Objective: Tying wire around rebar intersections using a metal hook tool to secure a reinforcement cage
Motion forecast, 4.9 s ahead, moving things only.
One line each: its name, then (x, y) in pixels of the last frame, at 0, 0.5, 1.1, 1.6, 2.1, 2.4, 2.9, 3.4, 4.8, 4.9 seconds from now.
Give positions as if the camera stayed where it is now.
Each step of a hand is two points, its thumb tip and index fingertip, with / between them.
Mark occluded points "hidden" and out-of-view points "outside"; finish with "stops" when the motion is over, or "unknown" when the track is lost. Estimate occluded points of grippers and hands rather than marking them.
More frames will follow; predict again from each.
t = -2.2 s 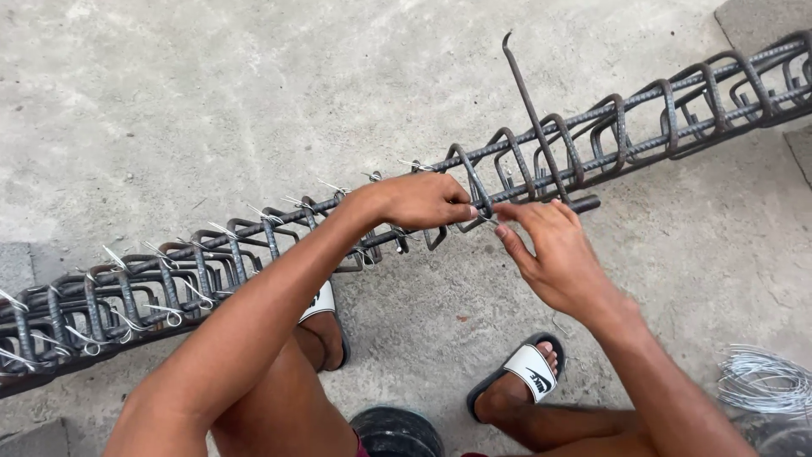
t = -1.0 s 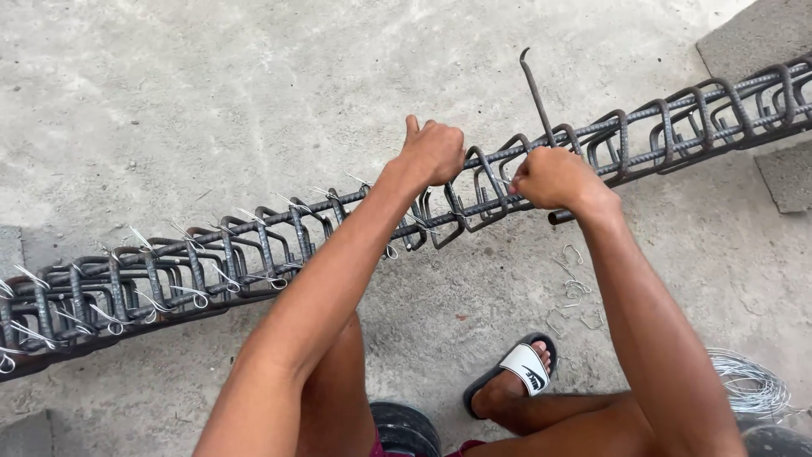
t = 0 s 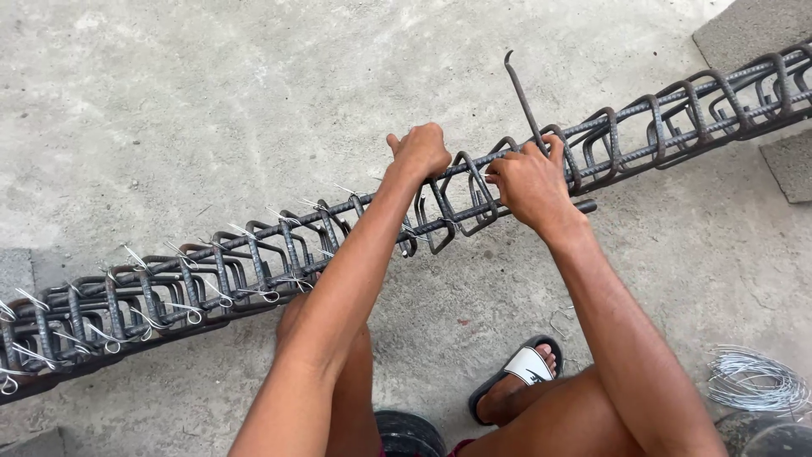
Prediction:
short silver tie wire: (482, 176) (482, 166) (476, 170) (472, 165) (474, 160) (474, 159) (485, 158) hidden hidden hidden
left hand: (434, 157)/(437, 159) (444, 140)/(451, 143) (454, 162)/(449, 157) (458, 158)/(458, 156) (462, 146)/(457, 154) (469, 149)/(461, 153) (486, 169)/(465, 172) (488, 164)/(461, 156) (475, 152)/(464, 151) (476, 152)/(464, 151)
right hand: (493, 177)/(497, 174) (495, 162)/(502, 167) (495, 168)/(498, 169) (491, 166)/(510, 158) (488, 159)/(493, 165) (484, 157)/(489, 163) (484, 165)/(483, 166) (487, 167)/(482, 167) (535, 181)/(548, 159) (548, 184)/(559, 164)

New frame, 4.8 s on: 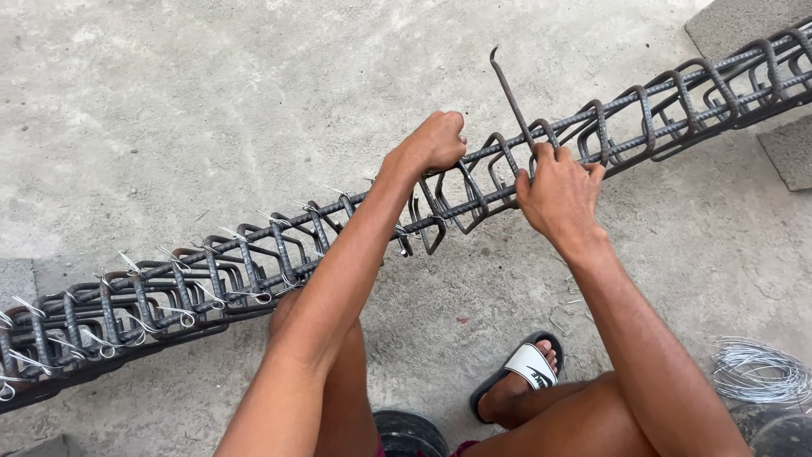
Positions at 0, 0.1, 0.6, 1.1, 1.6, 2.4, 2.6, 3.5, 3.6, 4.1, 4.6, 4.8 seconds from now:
metal hook tool with T-handle: (525, 131) (527, 133) (545, 146) (566, 212) (563, 229) (563, 227) (557, 237) (579, 222) (577, 213) (552, 210) (552, 217) (555, 216)
left hand: (464, 148)/(453, 148) (464, 148)/(453, 148) (474, 143)/(462, 145) (482, 139)/(458, 151) (487, 143)/(472, 168) (491, 144)/(468, 170) (492, 146)/(471, 171) (484, 143)/(475, 159) (479, 142)/(468, 156) (465, 149)/(464, 151) (472, 153)/(468, 156) (473, 155)/(469, 161)
right hand: (524, 174)/(536, 152) (537, 177)/(547, 156) (579, 177)/(575, 175) (643, 236)/(635, 225) (642, 250)/(632, 244) (634, 287)/(624, 241) (626, 294)/(611, 257) (655, 238)/(636, 238) (656, 227)/(638, 230) (608, 233)/(600, 232) (606, 234)/(606, 243) (615, 242)/(612, 244)

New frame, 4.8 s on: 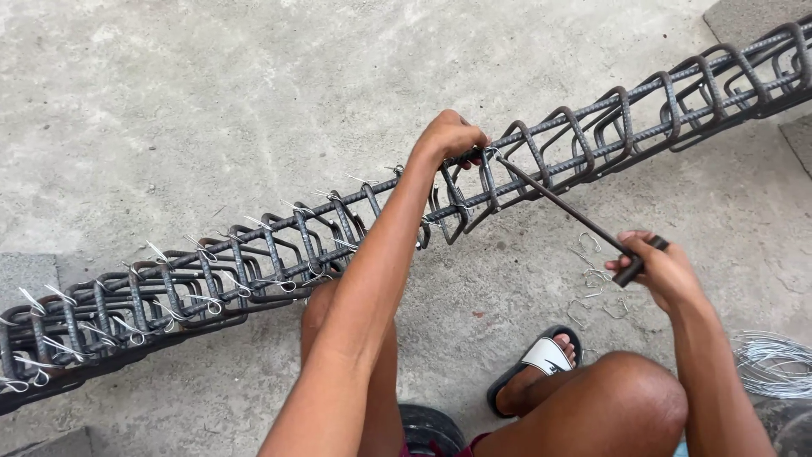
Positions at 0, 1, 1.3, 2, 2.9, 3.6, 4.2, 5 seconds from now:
metal hook tool with T-handle: (567, 208) (608, 186) (603, 184) (659, 167) (542, 154) (549, 137) (655, 121) (686, 273)
left hand: (484, 148)/(479, 153) (497, 197)/(478, 143) (495, 202)/(475, 125) (501, 204)/(468, 125) (502, 201)/(454, 152) (501, 197)/(455, 142) (505, 197)/(456, 147) (467, 378)/(447, 340)
right hand: (629, 234)/(626, 237) (685, 157)/(680, 173) (675, 164)/(675, 168) (762, 146)/(752, 145) (578, 174)/(566, 167) (592, 164)/(581, 153) (705, 165)/(708, 154) (717, 292)/(710, 294)

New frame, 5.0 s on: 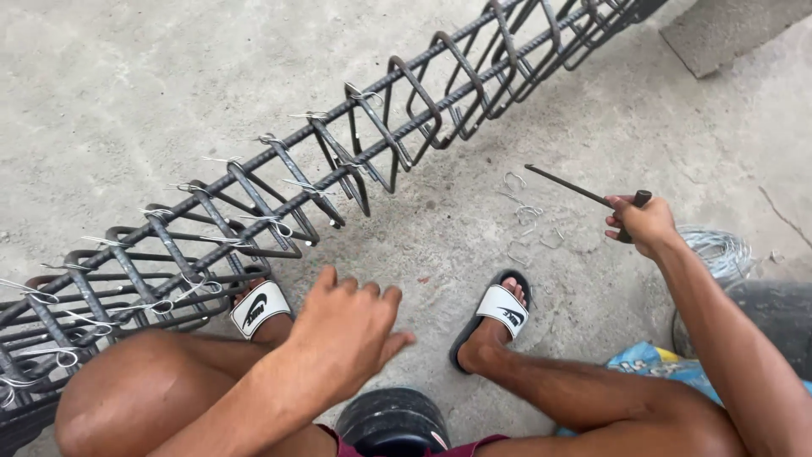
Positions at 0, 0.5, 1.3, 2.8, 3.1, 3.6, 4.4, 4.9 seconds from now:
metal hook tool with T-handle: (586, 193) (564, 208) (581, 200) (644, 368) (652, 268) outside outside outside
short silver tie wire: (514, 182) (514, 182) (524, 191) (457, 263) (451, 255) (452, 262) (459, 240) (450, 228)
left hand: (404, 336)/(377, 305) (365, 344)/(332, 316) (375, 337)/(343, 311) (450, 254)/(445, 266) (451, 249)/(434, 223) (451, 253)/(424, 242) (452, 233)/(432, 235) (446, 238)/(428, 236)
right hand: (613, 203)/(608, 206) (595, 216)/(589, 219) (607, 211)/(606, 215) (792, 451)/(769, 419) (782, 333)/(768, 291) (673, 13)/(674, 9) (584, 74)/(604, 21) (505, 190)/(505, 152)

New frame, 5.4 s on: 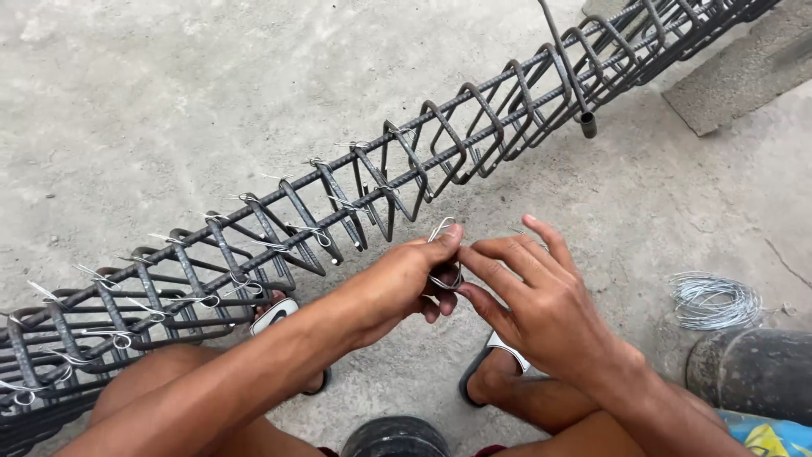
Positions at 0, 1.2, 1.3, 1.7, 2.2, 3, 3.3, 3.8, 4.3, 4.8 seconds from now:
short silver tie wire: (440, 248) (516, 247) (509, 234) (514, 213) (521, 220) (515, 294) (510, 290) (506, 282) (505, 253) (498, 261)
left hand: (453, 225)/(465, 270) (503, 274)/(494, 290) (499, 261)/(505, 285) (487, 212)/(477, 265) (494, 216)/(469, 253) (492, 291)/(441, 309) (491, 286)/(457, 323) (499, 294)/(442, 316) (491, 253)/(435, 277) (485, 254)/(441, 283)
right hand: (471, 288)/(461, 254) (524, 251)/(511, 243) (523, 250)/(507, 245) (546, 213)/(540, 257) (545, 221)/(542, 265) (523, 306)/(536, 340) (523, 287)/(516, 327) (522, 281)/(536, 302) (522, 259)/(507, 277) (517, 272)/(529, 300)

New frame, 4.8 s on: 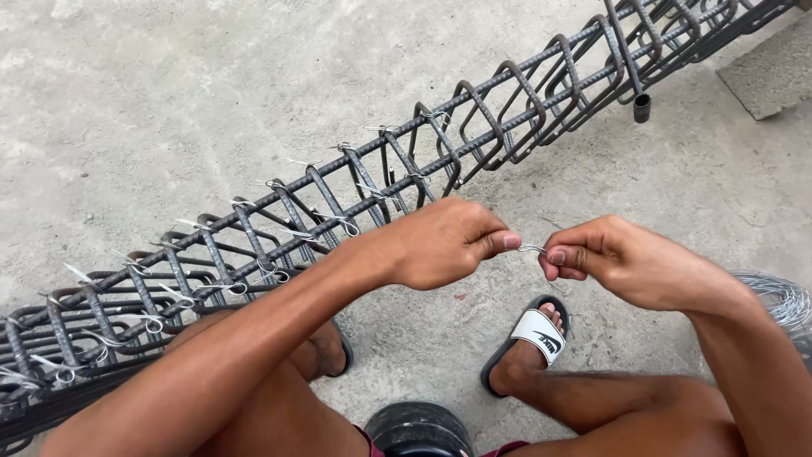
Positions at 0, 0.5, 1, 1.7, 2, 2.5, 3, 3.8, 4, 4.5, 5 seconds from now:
short silver tie wire: (532, 248) (526, 224) (514, 218) (504, 231) (501, 229) (519, 209) (527, 207) (515, 220) (511, 229) (514, 232) (524, 200)
left hand: (518, 239)/(468, 267) (508, 209)/(466, 252) (507, 205)/(497, 248) (496, 221)/(446, 257) (492, 222)/(450, 253) (497, 190)/(484, 242) (506, 192)/(456, 228) (506, 214)/(482, 255) (506, 225)/(480, 258) (503, 236)/(483, 263) (502, 209)/(479, 230)
right hand: (552, 260)/(563, 291) (549, 219)/(536, 205) (531, 234)/(522, 248) (518, 248)/(509, 260) (525, 240)/(515, 249) (559, 223)/(545, 236) (557, 226)/(547, 239) (542, 225)/(528, 236) (519, 236)/(516, 236) (526, 235)/(540, 246) (544, 224)/(552, 173)

